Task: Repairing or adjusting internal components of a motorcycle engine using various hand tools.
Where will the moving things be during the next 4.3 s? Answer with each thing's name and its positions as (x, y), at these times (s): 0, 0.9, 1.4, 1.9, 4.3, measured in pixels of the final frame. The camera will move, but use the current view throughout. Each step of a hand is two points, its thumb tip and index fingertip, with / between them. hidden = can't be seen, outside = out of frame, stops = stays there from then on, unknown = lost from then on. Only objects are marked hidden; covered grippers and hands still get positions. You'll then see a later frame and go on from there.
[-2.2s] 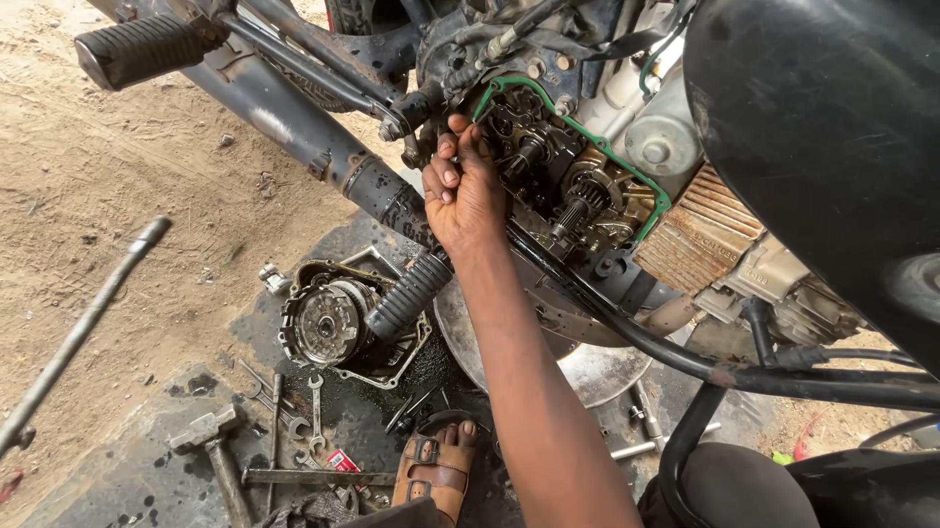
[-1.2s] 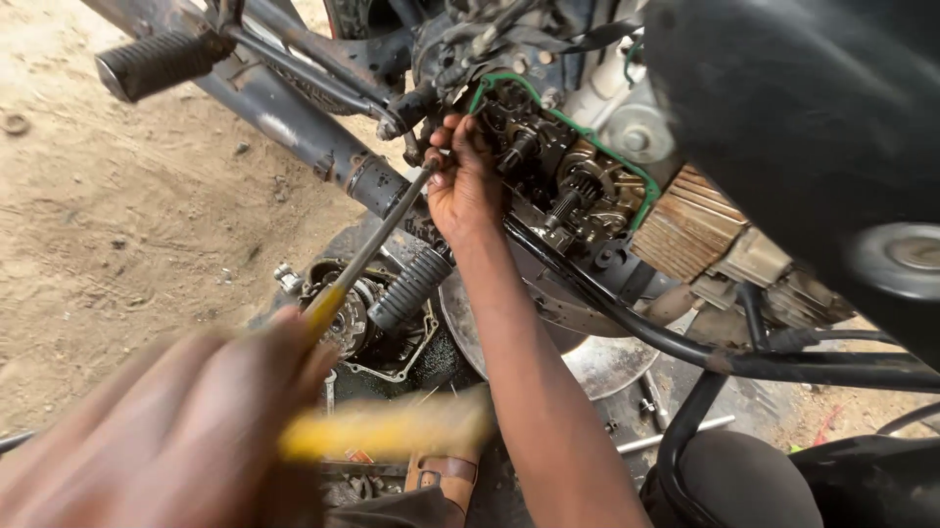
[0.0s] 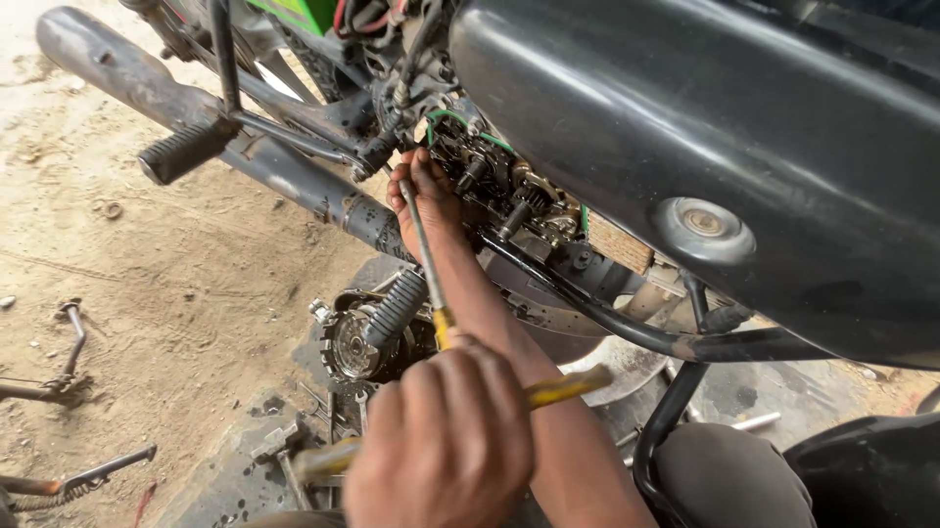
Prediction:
T-handle socket wrench with yellow grip: (439, 305) (359, 120) (364, 60) (275, 124) (319, 447)
dark metal gear-shift linkage: (411, 173) (409, 183) (418, 177) (418, 183) (440, 184)
left hand: (478, 354)/(439, 344) (303, 40)/(290, 58) (173, 77)/(179, 78) (228, 296)/(230, 294) (260, 505)/(262, 507)
right hand: (418, 151)/(407, 158) (418, 159)/(411, 168) (433, 154)/(420, 164) (437, 165)/(416, 179) (418, 189)/(423, 216)

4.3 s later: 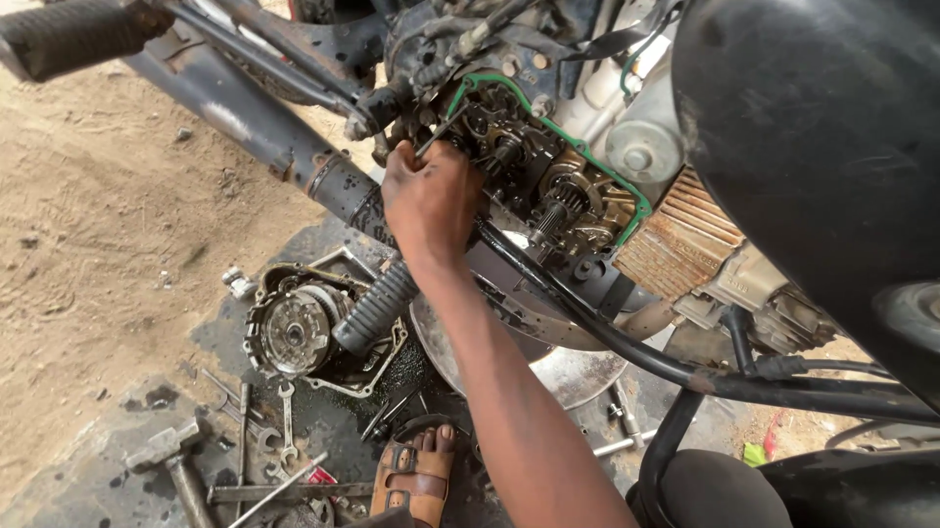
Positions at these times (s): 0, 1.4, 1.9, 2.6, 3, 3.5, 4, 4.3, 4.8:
left hand: (122, 498)/(123, 500) (402, 132)/(417, 155) (427, 126)/(417, 143) (423, 116)/(415, 128) (420, 131)/(414, 114) (427, 125)/(416, 112) (428, 131)/(428, 132) stops
right hand: (401, 144)/(404, 181) (459, 197)/(428, 200) (470, 182)/(473, 124) (471, 166)/(492, 92) (472, 168)/(495, 92) (486, 179)/(504, 103) (478, 170)/(502, 92) (492, 173)/(506, 127) (530, 185)/(556, 117)

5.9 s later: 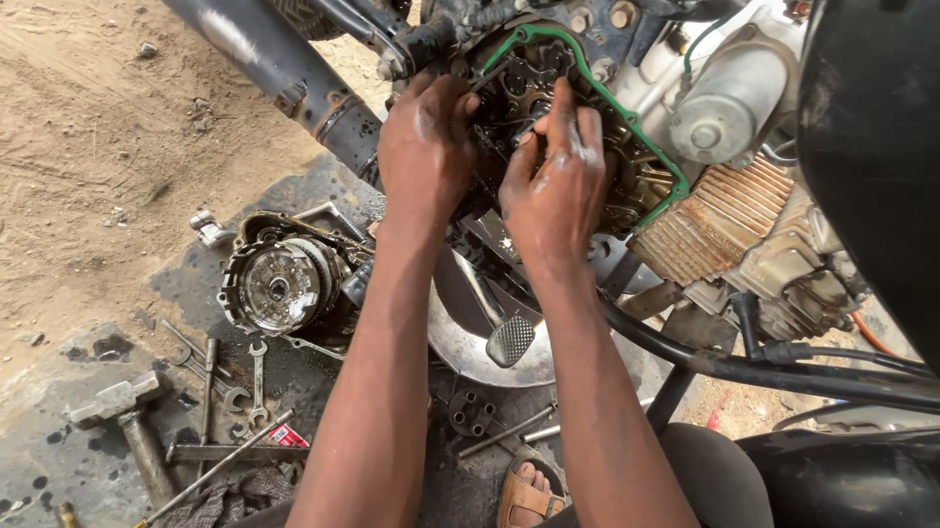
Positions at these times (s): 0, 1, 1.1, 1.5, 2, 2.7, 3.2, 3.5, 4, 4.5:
left hand: (467, 94)/(464, 88) (465, 92)/(464, 86) (465, 94)/(462, 87) (466, 96)/(464, 87) (462, 92)/(447, 99) (471, 93)/(456, 90) (507, 92)/(497, 57) (515, 124)/(535, 61) (526, 132)/(535, 46) (530, 122)/(544, 54)
right hand: (534, 141)/(564, 73) (541, 151)/(557, 89) (541, 151)/(558, 85) (527, 171)/(537, 70) (515, 164)/(539, 75) (516, 166)/(538, 70) (490, 177)/(539, 87) (472, 189)/(517, 123) (471, 175)/(507, 126) (477, 178)/(520, 124)

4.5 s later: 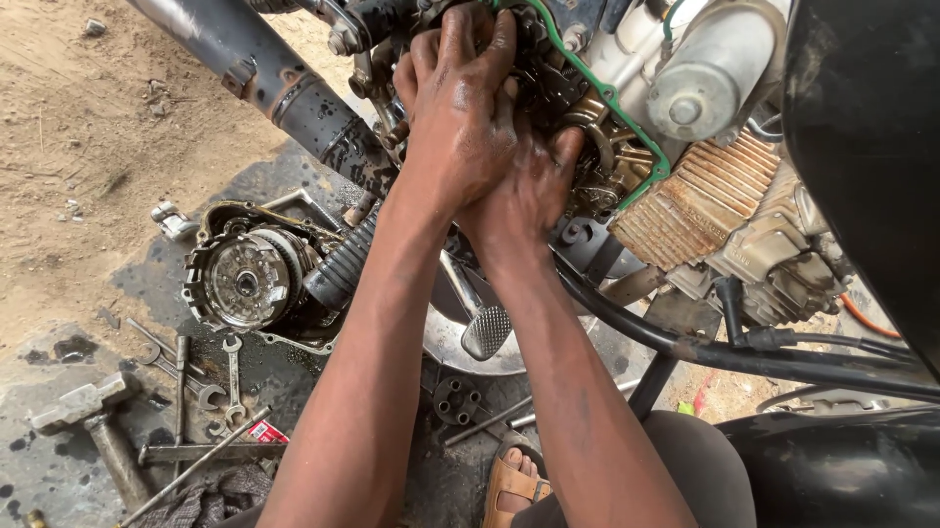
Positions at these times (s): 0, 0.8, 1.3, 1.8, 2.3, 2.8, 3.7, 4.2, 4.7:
left hand: (501, 96)/(512, 20) (413, 57)/(404, 100) (424, 51)/(408, 109) (428, 56)/(411, 110) (428, 49)/(431, 97) (433, 50)/(441, 96) (408, 40)/(440, 98) (431, 79)/(418, 103) (422, 73)/(435, 118)
right hand: (447, 159)/(492, 99) (489, 148)/(516, 39) (491, 149)/(512, 42) (498, 153)/(513, 45) (490, 158)/(516, 42) (488, 143)/(521, 46) (494, 150)/(514, 61) (493, 148)/(513, 60) (492, 151)/(515, 67)

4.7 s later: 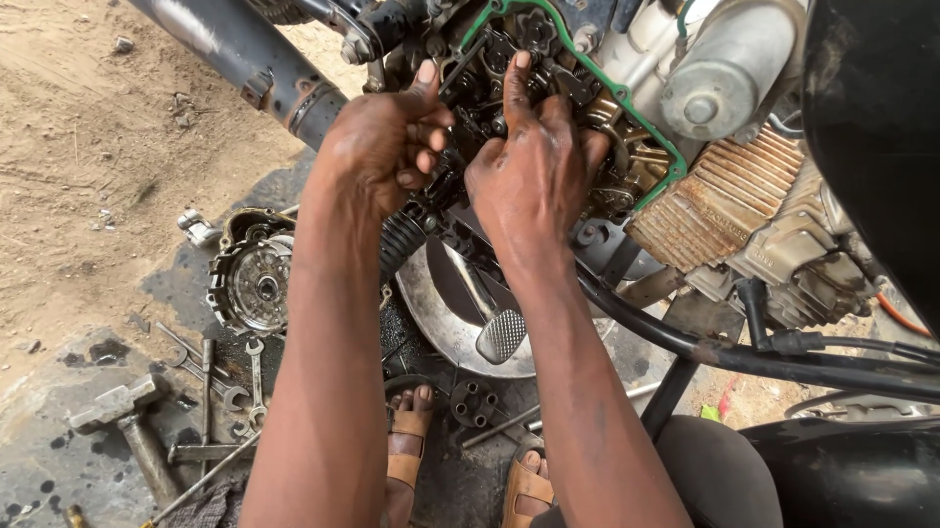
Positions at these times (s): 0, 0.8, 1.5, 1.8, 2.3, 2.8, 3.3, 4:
dark metal gear-shift linkage: (451, 91) (459, 84) (461, 79) stops
left hand: (433, 74)/(445, 118) (441, 47)/(451, 103) (448, 73)/(452, 88) (447, 66)/(451, 80) (449, 59)/(460, 93) (450, 58)/(467, 89) (450, 59)/(467, 91) (450, 66)/(459, 83)
right hand: (504, 150)/(526, 65) (507, 150)/(529, 64) (501, 157)/(527, 54) (504, 165)/(527, 64) (507, 153)/(563, 50) (525, 145)/(560, 60) (531, 142)/(578, 45) (533, 146)/(574, 47)

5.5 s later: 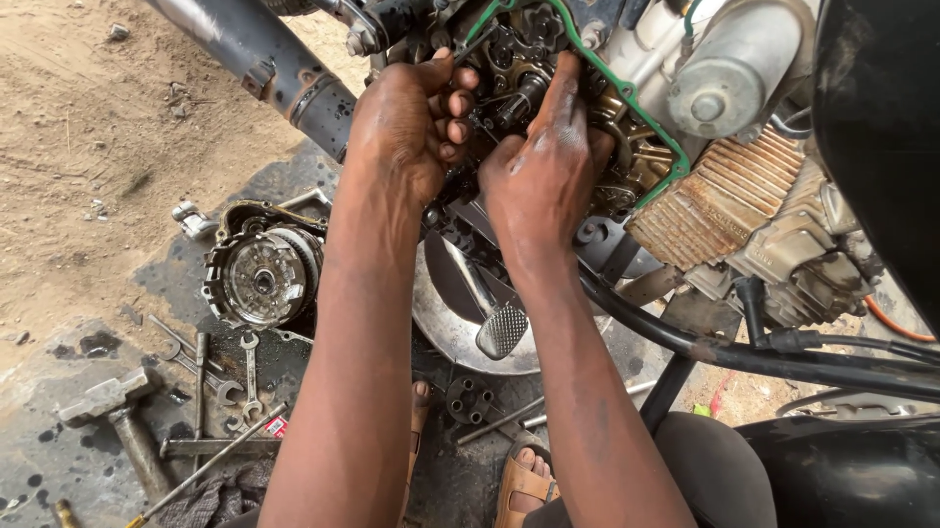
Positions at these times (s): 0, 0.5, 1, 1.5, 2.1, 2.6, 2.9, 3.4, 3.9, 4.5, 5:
dark metal gear-shift linkage: (466, 70) (465, 64) (473, 72) (472, 71) (430, 84) (447, 64) (462, 68) (459, 64) (460, 68) (464, 84) hidden
left hand: (439, 54)/(460, 77) (440, 53)/(462, 79) (450, 50)/(466, 80) (446, 47)/(465, 82) (415, 5)/(405, 76) (426, 77)/(402, 69) (451, 103)/(434, 62) (451, 100)/(433, 68) (430, 86)/(427, 79) (429, 72)/(438, 68) (473, 78)/(457, 82)
right hand: (518, 146)/(579, 56) (522, 143)/(576, 56) (513, 143)/(531, 94) (515, 146)/(534, 94) (521, 137)/(533, 88) (511, 126)/(531, 66) (498, 131)/(522, 52) (494, 132)/(509, 40) (501, 149)/(507, 85) (484, 148)/(492, 80) (465, 144)/(482, 89)

